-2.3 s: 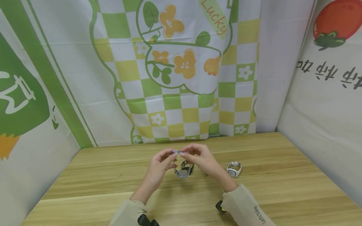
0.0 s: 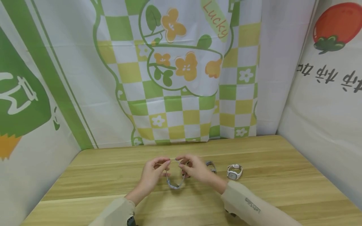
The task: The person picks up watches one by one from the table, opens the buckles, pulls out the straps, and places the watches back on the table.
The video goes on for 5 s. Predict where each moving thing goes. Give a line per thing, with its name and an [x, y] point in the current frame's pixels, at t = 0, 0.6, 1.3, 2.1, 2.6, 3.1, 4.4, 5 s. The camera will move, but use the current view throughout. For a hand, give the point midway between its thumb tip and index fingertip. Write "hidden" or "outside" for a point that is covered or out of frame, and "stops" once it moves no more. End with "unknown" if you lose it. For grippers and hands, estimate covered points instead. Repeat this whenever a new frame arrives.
light blue watch: [175, 186] [172, 184] [172, 181] [172, 180] [172, 178] [175, 177] stops
left hand: [165, 160] [164, 159] [162, 158] [160, 159] [160, 159] [158, 160] [175, 156] [180, 158]
right hand: [173, 162] [171, 159] [170, 155] [170, 157] [171, 155] [178, 152] [187, 153] [186, 157]

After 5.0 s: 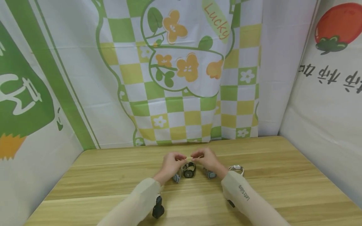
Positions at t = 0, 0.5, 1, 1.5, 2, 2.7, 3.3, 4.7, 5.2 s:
black watch: [189, 171] [189, 171] [189, 171] [189, 171] [189, 170] [188, 165] [188, 161] stops

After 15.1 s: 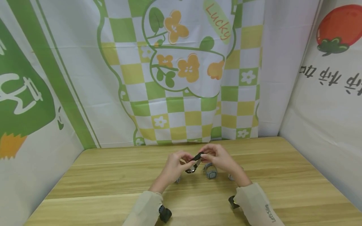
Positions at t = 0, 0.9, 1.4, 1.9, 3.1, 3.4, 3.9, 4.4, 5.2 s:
right hand: [195, 154] [194, 155] [194, 154] [195, 151] [197, 142] [197, 141] [201, 141] stops

